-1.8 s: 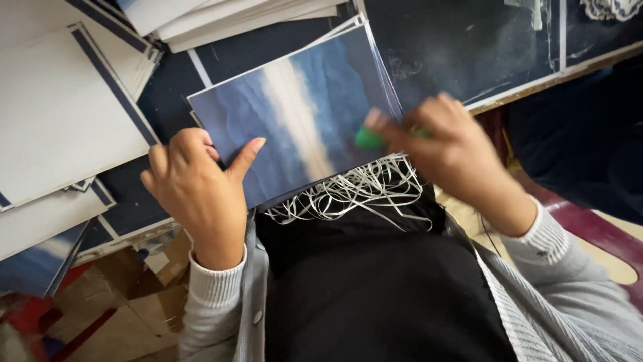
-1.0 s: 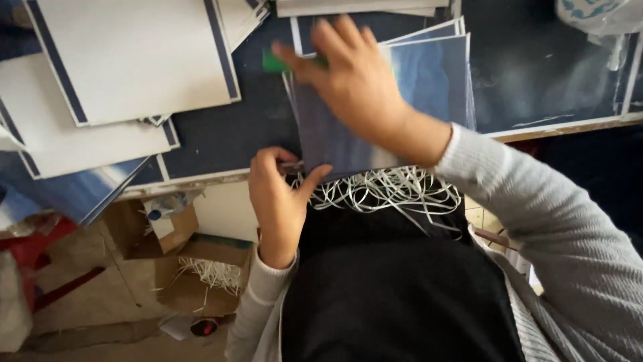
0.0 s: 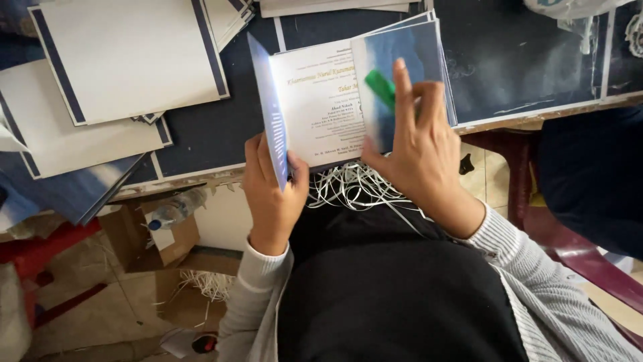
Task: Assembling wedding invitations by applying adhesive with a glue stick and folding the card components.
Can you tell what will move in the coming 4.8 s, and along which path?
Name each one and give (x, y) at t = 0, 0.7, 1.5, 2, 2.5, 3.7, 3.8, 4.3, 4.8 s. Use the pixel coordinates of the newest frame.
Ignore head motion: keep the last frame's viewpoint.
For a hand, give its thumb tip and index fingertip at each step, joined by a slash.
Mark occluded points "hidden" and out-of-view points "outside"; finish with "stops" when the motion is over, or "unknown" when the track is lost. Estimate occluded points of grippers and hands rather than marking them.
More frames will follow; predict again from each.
green stick-shaped tool: (392, 99) (315, 95) (530, 83) (402, 80) (422, 78) (416, 111) (351, 160) (342, 155) (352, 178)
blue gatefold invitation card: (347, 103) (372, 90) (383, 87) (358, 94) (358, 97) hidden hidden hidden hidden
blue gatefold invitation card: (131, 55) (131, 55) (131, 55) (131, 55) (131, 55) (57, 54) (195, 32) (356, 23) (400, 58)
blue cover board with brown back: hidden hidden outside hidden hidden (417, 113) stops
left hand: (287, 151)/(274, 135) (298, 153)/(277, 131) (316, 86)/(285, 81) unknown
right hand: (368, 136)/(401, 64) (328, 121)/(305, 76) (538, 95)/(526, 93) (396, 120)/(390, 62) (396, 97)/(398, 81) (387, 97)/(388, 103) (325, 132)/(318, 121) (329, 139)/(342, 134) (344, 166)/(346, 158)

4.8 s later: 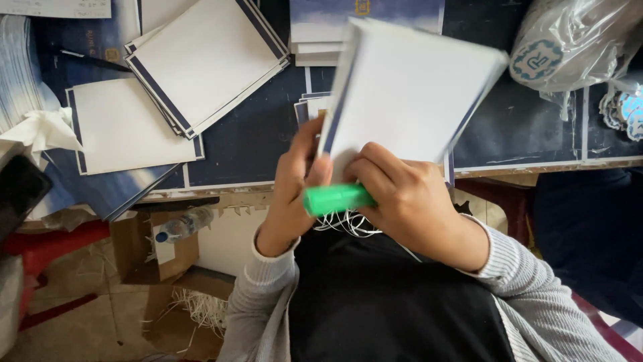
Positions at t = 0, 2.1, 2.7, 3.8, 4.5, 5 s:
green stick-shaped tool: (360, 197) (408, 222) (381, 239) (367, 252) (620, 174) (476, 214)
blue gatefold invitation card: (407, 106) (318, 121) (331, 141) (337, 170) (287, 192) (282, 208)
thin white tape backing strips: hidden hidden hidden hidden (490, 175) (408, 213)
left hand: (320, 160)/(337, 122) (295, 50)/(251, 52) (321, 83)/(349, 53) (338, 114)/(374, 107) (295, 127)/(328, 122) (288, 131)/(316, 132)
right hand: (353, 187)/(356, 179) (394, 208)/(380, 200) (368, 205)/(378, 220) (372, 227)/(363, 235) (555, 189)/(573, 183) unknown

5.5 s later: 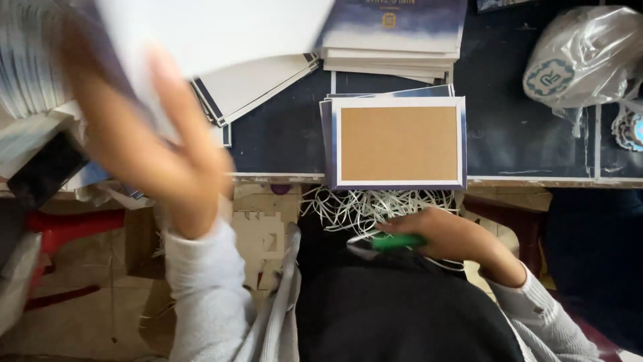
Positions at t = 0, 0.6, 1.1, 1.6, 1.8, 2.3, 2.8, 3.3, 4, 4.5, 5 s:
green stick-shaped tool: (404, 241) (619, 149) (590, 137) (562, 127) (528, 178) (472, 144) (464, 142) (468, 142) (475, 144) (467, 134) (502, 135)
blue gatefold invitation card: (206, 30) (448, 83) (532, 159) (419, 156) (392, 167) (393, 134) (388, 135) (389, 137) (392, 141) (389, 136) (389, 142)
left hand: (154, 69)/(102, 31) (423, 201)/(428, 178) (360, 145)/(366, 131) (365, 96)/(357, 108) (322, 146)/(318, 155) (330, 137)/(313, 135) (322, 142)/(309, 146) (331, 136)/(318, 135) (340, 128)/(324, 133) stops
right hand: (410, 250)/(395, 240) (572, 136)/(573, 148) (613, 156)/(620, 152) (502, 134)/(527, 116) (469, 174)/(499, 155) (452, 132)/(462, 112) (447, 132)/(455, 113) (450, 133)/(456, 116) (456, 130)/(459, 120) (452, 124)/(455, 111) (464, 141)/(461, 131)

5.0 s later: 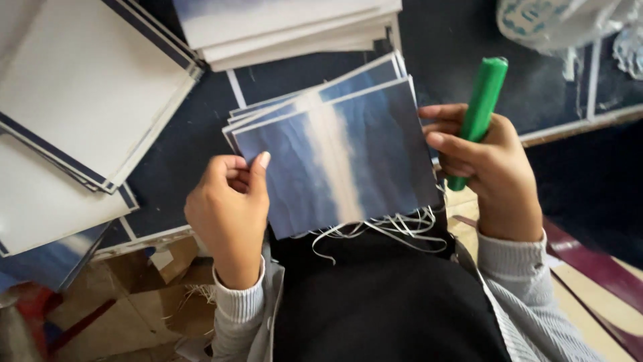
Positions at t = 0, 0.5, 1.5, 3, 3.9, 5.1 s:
green stick-shaped tool: (477, 121) (459, 145) (428, 177) (388, 202) hidden (536, 110)
blue gatefold invitation card: (335, 161) (329, 159) (327, 162) (332, 174) (329, 150) (339, 145)
left hand: (264, 154)/(245, 171) (284, 171)/(243, 172) (293, 186)/(232, 182) (346, 242)/(273, 168) (270, 216)/(264, 227) (293, 166)/(268, 155)
right hand: (429, 140)/(424, 115) (416, 168)/(431, 172) (416, 168)/(405, 157) (379, 213)/(378, 176) (525, 142)/(592, 101) (546, 155)/(558, 136)

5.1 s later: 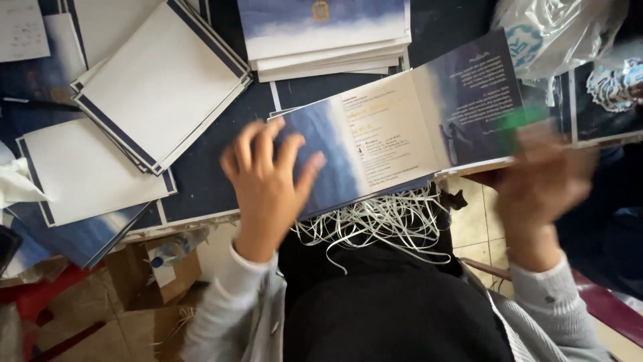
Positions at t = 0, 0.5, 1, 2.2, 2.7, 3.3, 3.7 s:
green stick-shaped tool: (524, 121) (370, 144) (392, 135) (513, 119) (337, 205) (345, 221) (514, 154)
blue gatefold invitation card: (360, 141) (354, 149) (348, 150) hidden hidden hidden hidden
blue gatefold invitation card: (161, 85) (161, 85) (161, 85) (93, 88) (286, 85) (382, 123) (338, 166)
blue cover board with brown back: (321, 18) (326, 4) (346, 10) (330, 141) stops
left hand: (321, 153)/(300, 145) (318, 36)/outside outside/(314, 5) (76, 148)/(68, 154) (270, 172)/(260, 154) (319, 208)/(329, 171) (268, 180)/(274, 192)
right hand: (536, 157)/(544, 142) (354, 174)/(354, 119) (374, 153)/(381, 137) (493, 113)/(504, 91) (309, 182)/(319, 173) (331, 217)/(338, 205) (447, 176)/(459, 155)

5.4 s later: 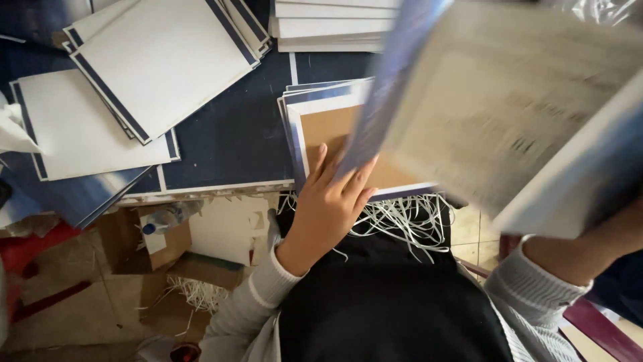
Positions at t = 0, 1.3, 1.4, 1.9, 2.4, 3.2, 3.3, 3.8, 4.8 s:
green stick-shaped tool: hidden (457, 159) (481, 211) (479, 198) (553, 268) (551, 287) (546, 287) (502, 238) (569, 281)
blue gatefold invitation card: (512, 106) (366, 154) (371, 165) (353, 216) (433, 275) (405, 293) (409, 298) (424, 279) (453, 285)
blue cover board with brown back: (362, 143) (362, 143) (362, 143) (362, 143) (366, 153) (365, 149) (362, 151) (235, 127) (103, 141)
left hand: (373, 182)/(373, 159) (302, 158)/(290, 174) (303, 177)/(294, 178) (280, 89)/(284, 77) (452, 93)/(428, 86) (418, 163)/(384, 90) (401, 179)/(366, 92) (150, 139)/(122, 114) (175, 64)/(154, 46)
right hand: (624, 152)/(638, 142) (436, 150)/(452, 119) (448, 179)/(470, 153) (520, 261)/(501, 267) (564, 316)/(528, 312) (545, 317)/(536, 310) (550, 323)/(547, 306) (530, 284)/(500, 261) (541, 281)/(599, 274)

